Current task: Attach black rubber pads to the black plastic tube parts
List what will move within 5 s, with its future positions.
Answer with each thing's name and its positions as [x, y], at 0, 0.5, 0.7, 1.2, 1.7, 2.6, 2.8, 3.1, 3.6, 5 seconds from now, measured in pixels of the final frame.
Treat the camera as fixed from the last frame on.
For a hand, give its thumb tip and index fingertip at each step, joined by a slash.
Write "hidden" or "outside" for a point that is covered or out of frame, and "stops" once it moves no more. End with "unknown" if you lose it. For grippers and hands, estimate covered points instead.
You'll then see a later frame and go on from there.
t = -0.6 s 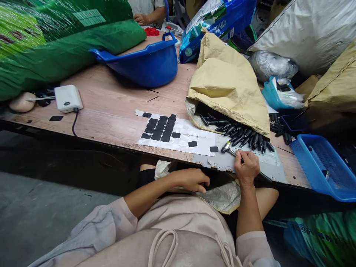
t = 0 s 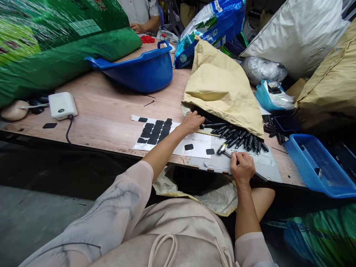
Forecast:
small mallet with yellow tip and black handle: [237, 159] [238, 158] [238, 157] [223, 156] [224, 157] [241, 159] stops
black plastic tube: [201, 125] [206, 146] [205, 146] [204, 146] [204, 146] [207, 161] [204, 190] hidden hidden hidden
black plastic tube: hidden hidden hidden hidden hidden hidden hidden hidden [203, 117] [208, 146]
left hand: [197, 125]/[201, 126] [207, 149]/[207, 146] [206, 151]/[206, 145] [205, 150]/[206, 147] [204, 149]/[207, 147] [209, 165]/[210, 163] [204, 194]/[206, 191] [193, 195]/[198, 189] [208, 117]/[202, 117] [208, 149]/[208, 146]
right hand: [234, 154]/[232, 154] [233, 156]/[232, 155] [234, 155]/[233, 154] [218, 152]/[214, 143] [219, 154]/[213, 146] [232, 156]/[228, 152] [232, 157]/[229, 152] [232, 156]/[228, 152] [232, 156]/[229, 153] [233, 156]/[231, 152]

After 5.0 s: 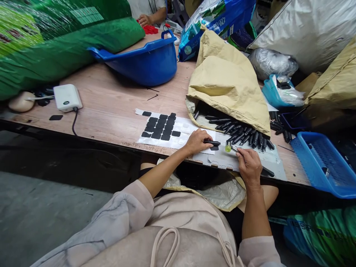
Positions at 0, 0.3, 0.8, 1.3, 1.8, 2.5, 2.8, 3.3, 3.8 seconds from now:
small mallet with yellow tip and black handle: [246, 158] [238, 155] [238, 155] [249, 159] [247, 159] [247, 159] [247, 159] [247, 159] [239, 154]
black plastic tube: [196, 115] [196, 115] [196, 115] [196, 115] [196, 115] [205, 124] [210, 128] [216, 141] [215, 141]
left hand: [212, 145]/[211, 142] [212, 146]/[213, 142] [212, 145]/[213, 142] [212, 144]/[212, 141] [201, 184]/[203, 181] [197, 116]/[193, 114] [211, 130]/[208, 128] [214, 144]/[214, 140] [215, 144]/[215, 140]
right hand: [238, 152]/[235, 148] [231, 150]/[227, 143] [231, 149]/[227, 144] [240, 152]/[237, 148] [238, 153]/[237, 149] [238, 153]/[237, 149] [238, 153]/[237, 149] [238, 153]/[237, 150] [232, 148]/[228, 141]

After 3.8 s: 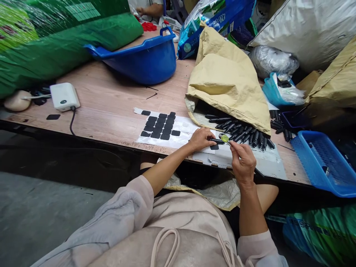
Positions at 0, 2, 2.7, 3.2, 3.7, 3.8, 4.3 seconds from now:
small mallet with yellow tip and black handle: [240, 154] [249, 158] [249, 158] [248, 158] [251, 159] [253, 158] [233, 153]
black plastic tube: hidden [212, 117] [210, 115] [208, 116] [216, 141] [217, 141] [212, 139]
left hand: [215, 143]/[215, 140] [198, 177]/[201, 172] [208, 116]/[210, 114] [206, 121]/[206, 118] [215, 143]/[214, 141] stops
right hand: [232, 148]/[228, 141] [240, 154]/[238, 151] [240, 154]/[238, 152] [240, 155]/[238, 152] [242, 154]/[239, 150] [243, 152]/[240, 146] [228, 147]/[223, 142]

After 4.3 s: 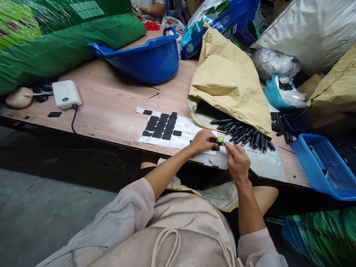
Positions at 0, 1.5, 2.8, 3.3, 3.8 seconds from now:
small mallet with yellow tip and black handle: [235, 155] [248, 161] [248, 161] [241, 155] [240, 154]
left hand: [217, 145]/[217, 141] [200, 182]/[201, 178] [215, 142]/[214, 140] stops
right hand: [230, 149]/[225, 143] [238, 156]/[236, 153] [239, 157]/[236, 153] [236, 151]/[231, 142] [233, 149]/[228, 139]

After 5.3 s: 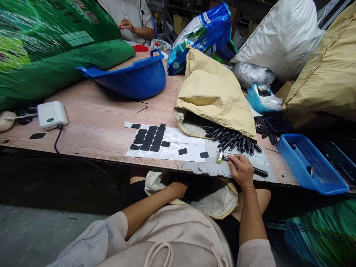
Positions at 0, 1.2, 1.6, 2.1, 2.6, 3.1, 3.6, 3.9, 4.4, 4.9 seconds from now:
small mallet with yellow tip and black handle: [240, 164] [239, 165] [237, 164] [220, 162] [231, 161] [239, 163] stops
black plastic tube: hidden [207, 144] [206, 149] [202, 147] [206, 148] [206, 147] [203, 192] hidden hidden hidden
left hand: [185, 195]/[189, 189] [204, 145]/[203, 143] [204, 151]/[204, 148] [205, 151]/[205, 148] [205, 151]/[205, 148] [205, 148]/[204, 146] [199, 194]/[200, 192] [182, 186]/[189, 181] [211, 175]/[211, 175] [215, 132]/[213, 132]
right hand: [230, 160]/[227, 156] [230, 160]/[227, 156] [229, 160]/[225, 154] [216, 155]/[209, 148] [224, 156]/[220, 149] [230, 159]/[226, 156] stops

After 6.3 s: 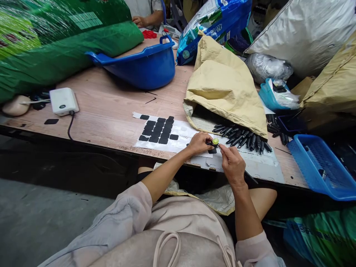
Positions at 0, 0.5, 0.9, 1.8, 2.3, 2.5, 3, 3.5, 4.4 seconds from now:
small mallet with yellow tip and black handle: [231, 157] [240, 158] [244, 162] [245, 162] [245, 162] [244, 162] [245, 162] [237, 158] [238, 158]
black plastic tube: hidden hidden hidden hidden [221, 128] [219, 128] [215, 143] stops
left hand: [213, 147]/[212, 144] [213, 147]/[213, 144] [214, 146]/[213, 143] [188, 179]/[193, 175] [220, 133]/[217, 133] [218, 131]/[215, 129] [213, 146]/[212, 143] stops
right hand: [225, 150]/[220, 144] [231, 150]/[228, 144] [234, 157]/[232, 154] [235, 157]/[233, 153] [235, 157]/[233, 153] [235, 157]/[232, 153] [235, 156]/[233, 153] [231, 153]/[227, 146] [231, 152]/[226, 145]

